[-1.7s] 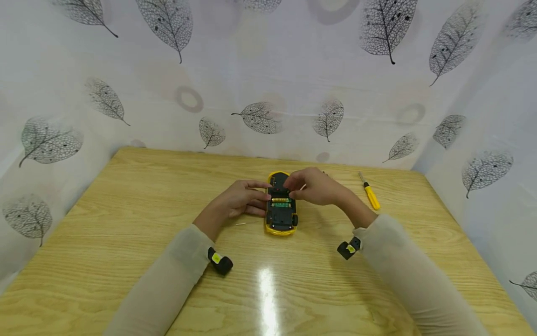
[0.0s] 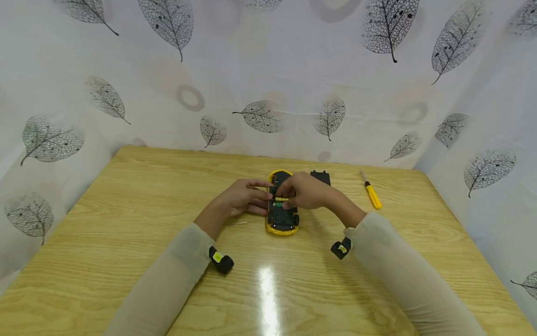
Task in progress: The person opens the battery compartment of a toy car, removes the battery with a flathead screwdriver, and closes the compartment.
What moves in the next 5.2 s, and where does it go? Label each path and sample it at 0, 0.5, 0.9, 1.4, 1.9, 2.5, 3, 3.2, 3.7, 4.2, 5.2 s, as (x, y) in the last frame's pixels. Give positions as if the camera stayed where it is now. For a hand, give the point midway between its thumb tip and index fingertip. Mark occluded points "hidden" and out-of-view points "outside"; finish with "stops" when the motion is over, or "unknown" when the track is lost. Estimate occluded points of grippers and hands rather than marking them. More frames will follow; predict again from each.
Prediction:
gold battery: (281, 199) (281, 200) (284, 195) (296, 191) (310, 193) (322, 196) (321, 198) (321, 198) (320, 198) (319, 197) hidden
right hand: (279, 202) (279, 204) (283, 199) (294, 195) (310, 196) (323, 198) (321, 200) (321, 201) (322, 200) (317, 195) (294, 195)

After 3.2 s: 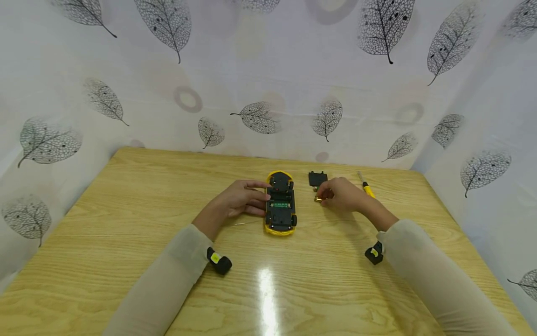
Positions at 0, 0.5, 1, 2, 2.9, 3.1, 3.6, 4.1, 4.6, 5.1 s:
green battery: (280, 205) (280, 205) (280, 205) (280, 205) (280, 205) (278, 205) (278, 205) (280, 205) (286, 200) (304, 200)
right hand: (319, 201) (320, 200) (315, 196) (292, 196) (276, 208) (275, 210) (274, 210) (278, 207) (285, 203) (303, 202)

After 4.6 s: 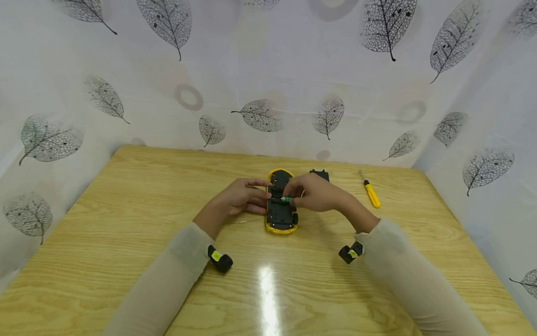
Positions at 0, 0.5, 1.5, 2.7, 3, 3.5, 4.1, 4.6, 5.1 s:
green battery: (287, 199) (305, 198) (323, 206) stops
right hand: (287, 201) (304, 200) (322, 208) (323, 208) (324, 204) (324, 192) (322, 175) (321, 171) (319, 172)

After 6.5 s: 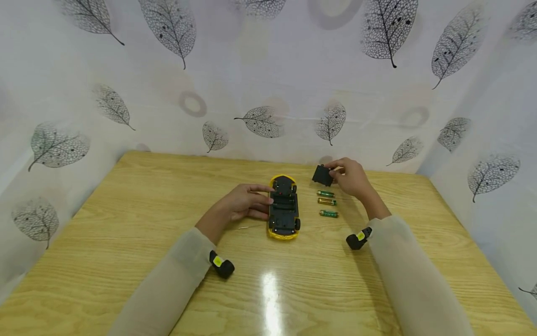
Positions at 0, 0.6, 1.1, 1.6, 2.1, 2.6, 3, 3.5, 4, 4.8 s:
black battery cover: (323, 175) (312, 182) (305, 184) (297, 189) (291, 194) (287, 197) (286, 198) stops
right hand: (328, 171) (318, 176) (309, 177) (300, 182) (296, 185) (291, 190) (290, 192) (289, 193) (288, 194) (286, 198)

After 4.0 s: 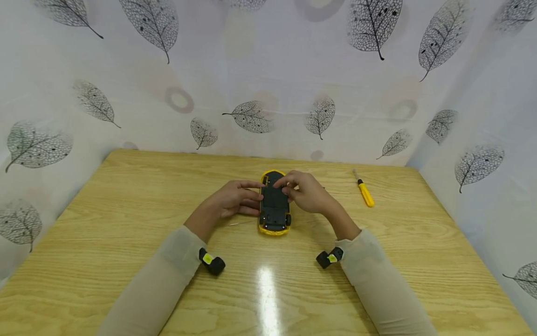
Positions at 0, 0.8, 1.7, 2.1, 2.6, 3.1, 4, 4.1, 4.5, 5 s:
right hand: (278, 190) (276, 194) (275, 194) (275, 194) (276, 195) (277, 199) (276, 199) (276, 200) (276, 199) (273, 207)

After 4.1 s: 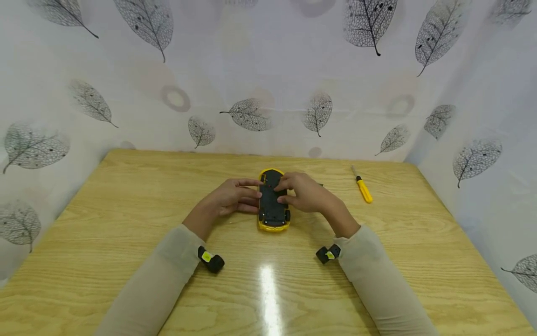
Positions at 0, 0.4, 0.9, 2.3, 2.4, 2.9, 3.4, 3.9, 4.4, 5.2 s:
left hand: (262, 190) (262, 190) (261, 189) (256, 195) (255, 195) (249, 187) (259, 187) (264, 195) (263, 197) (262, 202)
right hand: (275, 197) (274, 197) (271, 205) (277, 215) stops

